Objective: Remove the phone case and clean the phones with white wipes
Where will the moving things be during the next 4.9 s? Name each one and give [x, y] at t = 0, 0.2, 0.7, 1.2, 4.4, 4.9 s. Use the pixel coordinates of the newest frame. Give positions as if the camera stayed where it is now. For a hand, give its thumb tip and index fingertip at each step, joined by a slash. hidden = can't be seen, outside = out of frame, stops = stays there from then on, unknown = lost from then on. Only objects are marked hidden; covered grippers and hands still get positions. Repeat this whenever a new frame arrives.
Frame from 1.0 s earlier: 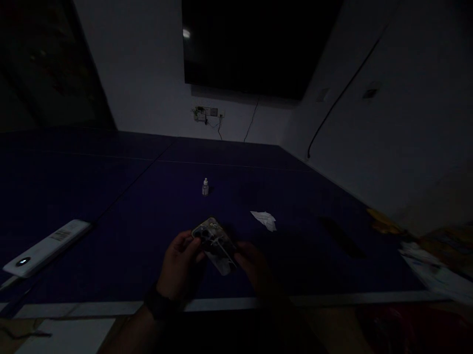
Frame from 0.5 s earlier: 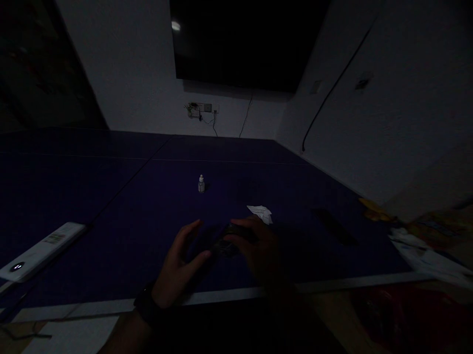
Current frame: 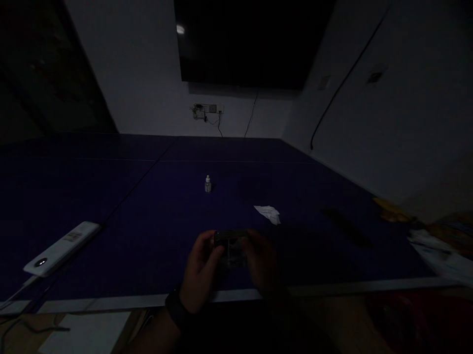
blue smartphone: [231, 247] [229, 248] [229, 259] [217, 241] [214, 224] [214, 224]
patterned phone case: [231, 249] [229, 250] [229, 259] [217, 241] [214, 224] [214, 224]
left hand: [221, 245]/[218, 235] [220, 244]/[219, 238] [224, 249]/[226, 250] [198, 223]/[202, 227] unknown
right hand: [238, 239]/[236, 238] [238, 242]/[232, 239] [246, 245]/[238, 253] [228, 252]/[227, 241] [221, 224]/[214, 220] [237, 206]/[236, 196]

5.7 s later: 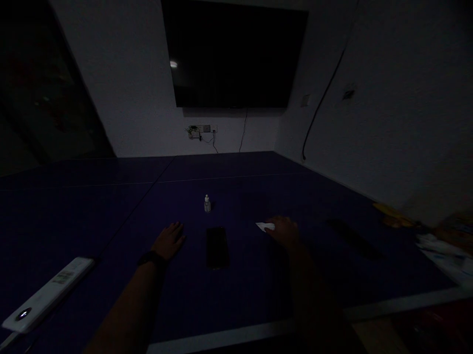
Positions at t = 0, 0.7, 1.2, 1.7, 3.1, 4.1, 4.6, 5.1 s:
blue smartphone: [217, 248] [217, 248] [217, 248] [217, 248] [217, 248] [217, 248] [215, 238] [211, 235]
patterned phone case: [217, 248] [217, 248] [217, 248] [217, 248] [217, 248] [217, 248] [215, 238] [211, 235]
white wipe: [267, 227] [226, 224] [226, 211] stops
left hand: [184, 236]/[184, 226] [224, 215]/[226, 218] [219, 207]/[218, 205] [195, 224]/[198, 222] [171, 216]/[169, 227] [205, 233]/[202, 239] unknown
right hand: [266, 226]/[266, 222] [223, 223]/[224, 215] [225, 201]/[225, 202] [220, 214]/[217, 209] [256, 209]/[259, 212] [223, 230]/[225, 232] [218, 233]/[219, 223] unknown

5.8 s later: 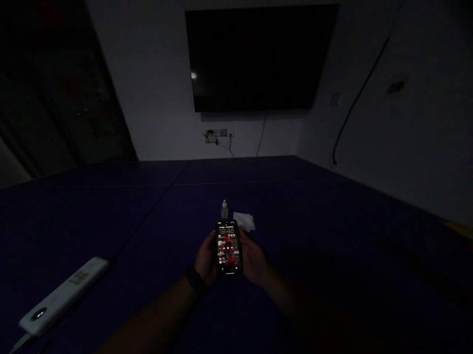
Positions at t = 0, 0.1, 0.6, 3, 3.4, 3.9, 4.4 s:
left hand: [218, 230]/[227, 234] [218, 230]/[227, 234] [220, 231]/[231, 234] [224, 237]/[226, 227] [220, 238]/[224, 227] [226, 239]/[229, 240] [218, 228]/[220, 229]
right hand: [237, 238]/[230, 225] [237, 238]/[230, 228] [237, 240]/[227, 236] [230, 240]/[227, 234] [232, 242]/[224, 237] [233, 245]/[227, 245] [231, 241]/[226, 241]

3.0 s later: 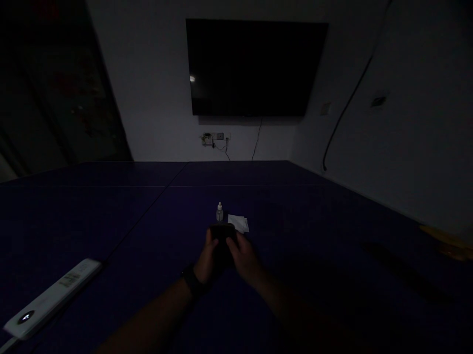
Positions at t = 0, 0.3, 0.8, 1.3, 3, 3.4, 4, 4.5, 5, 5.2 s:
blue smartphone: [222, 245] [222, 244] [224, 248] [221, 251] [218, 258] [217, 259] [219, 257] [224, 254] [225, 261] [224, 267]
patterned phone case: [222, 245] [222, 242] [224, 248] [221, 251] [218, 258] [217, 259] [219, 257] [224, 254] [225, 261] [224, 267]
left hand: [219, 238]/[220, 229] [215, 238]/[219, 228] [221, 240]/[223, 240] [213, 229]/[215, 230] unknown
right hand: [224, 241]/[222, 235] [226, 243]/[218, 237] [227, 245]/[222, 246] [226, 242]/[220, 242] [222, 243]/[215, 247] [221, 243]/[217, 246] [223, 242]/[218, 241] [229, 239]/[224, 249] [228, 257]/[222, 268] [228, 263]/[219, 270]

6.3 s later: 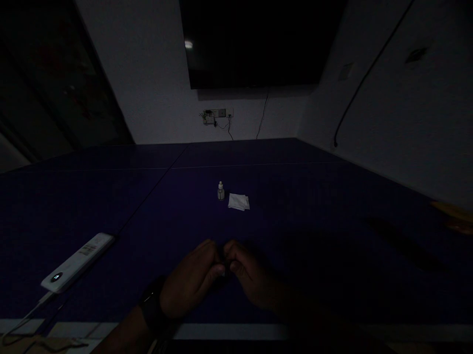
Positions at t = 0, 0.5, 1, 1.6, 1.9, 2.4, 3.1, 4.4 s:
blue smartphone: [225, 265] [231, 265] [234, 272] [238, 267] [238, 255] [249, 234] [242, 235] [242, 237]
patterned phone case: [225, 265] [230, 263] [233, 269] [235, 264] [231, 250] [213, 237] stops
left hand: [224, 267]/[221, 276] [227, 249]/[222, 260] [230, 247]/[225, 261] [233, 241]/[229, 249] [229, 237]/[235, 243] [211, 216]/[207, 214] [211, 222]/[211, 222] [199, 215]/[200, 217]
right hand: [231, 263]/[228, 273] [229, 273]/[228, 252] [230, 263]/[233, 253] [222, 270]/[239, 259] [230, 261]/[244, 231] [257, 207]/[250, 207] [237, 211]/[237, 216] [240, 196]/[244, 193]

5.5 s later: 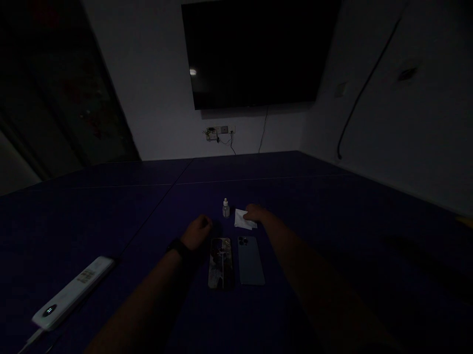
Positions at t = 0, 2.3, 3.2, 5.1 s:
small clear bottle with white cap: [225, 208] [244, 195] [236, 197] [219, 191]
left hand: [212, 222]/[211, 224] [247, 192]/[244, 188] [238, 194]/[235, 190] [221, 189]/[218, 186]

